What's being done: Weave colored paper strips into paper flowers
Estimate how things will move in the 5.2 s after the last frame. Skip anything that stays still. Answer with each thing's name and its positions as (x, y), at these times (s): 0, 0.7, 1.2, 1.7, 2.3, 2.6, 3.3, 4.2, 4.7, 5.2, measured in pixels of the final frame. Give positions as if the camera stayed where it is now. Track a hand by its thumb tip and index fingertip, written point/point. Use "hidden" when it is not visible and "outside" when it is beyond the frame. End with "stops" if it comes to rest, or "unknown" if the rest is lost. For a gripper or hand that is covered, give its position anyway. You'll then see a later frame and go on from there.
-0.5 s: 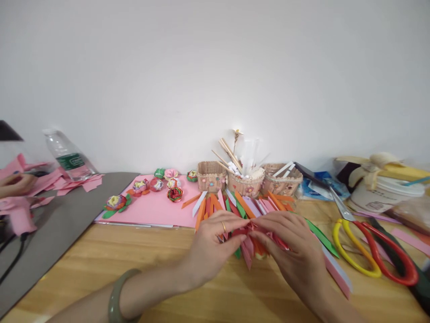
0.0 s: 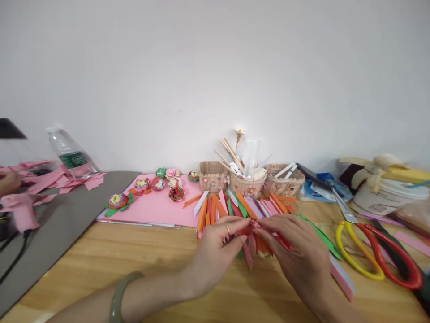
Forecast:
multicolored paper flower: (253, 237) (253, 250) (252, 249) (246, 253) (245, 256) (248, 249) (245, 250) (249, 239) (241, 229) (240, 228)
left hand: (245, 238)/(255, 221) (243, 234)/(254, 231) (257, 242)/(244, 239) (252, 242)/(241, 238) (250, 236)/(247, 240) (248, 236)/(247, 234) (250, 238)/(243, 236) (251, 275)/(252, 219) (256, 248)/(247, 217) (260, 248)/(248, 218)
right hand: (258, 226)/(258, 226) (250, 234)/(258, 240) (250, 235)/(258, 243) (248, 237)/(251, 244) (250, 240)/(250, 247) (257, 236)/(253, 242) (249, 237)/(246, 247) (266, 235)/(257, 233) (262, 221)/(259, 233) (248, 229)/(256, 246)

